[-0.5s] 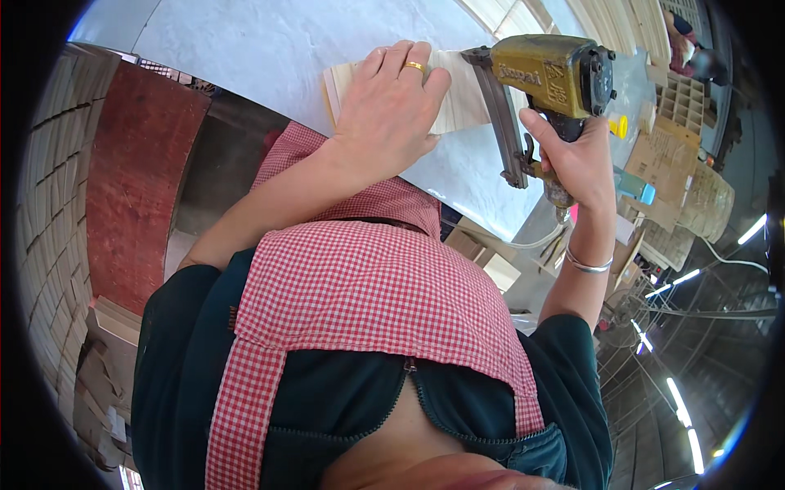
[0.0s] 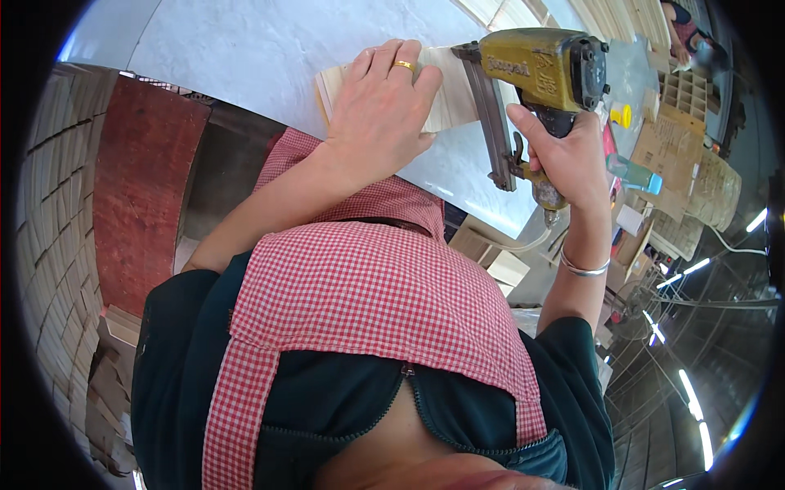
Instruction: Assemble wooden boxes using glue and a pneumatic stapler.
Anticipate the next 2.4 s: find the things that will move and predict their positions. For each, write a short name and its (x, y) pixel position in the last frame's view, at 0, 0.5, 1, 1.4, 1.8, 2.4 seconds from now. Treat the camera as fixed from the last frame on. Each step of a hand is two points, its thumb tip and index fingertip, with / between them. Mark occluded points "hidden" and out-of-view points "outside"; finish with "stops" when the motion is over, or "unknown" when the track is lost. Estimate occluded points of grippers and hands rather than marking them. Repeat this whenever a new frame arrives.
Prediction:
rectangular wooden box: (402, 91) (319, 39) (229, 45) (138, 236) (140, 294) (133, 294)
gold pneumatic stapler: (537, 93) (593, 198) (553, 202) hidden hidden hidden
left hand: (424, 120)/(427, 83) (282, 46)/(283, 32) (187, 117)/(165, 82) (156, 269)/(137, 264) (164, 290)/(160, 294) (162, 293)/(162, 294)
right hand: (518, 115)/(529, 125) (579, 204)/(593, 198) (549, 215)/(566, 216) (503, 153)/(523, 148) (280, 135)/(314, 111) (308, 148)/(321, 139)

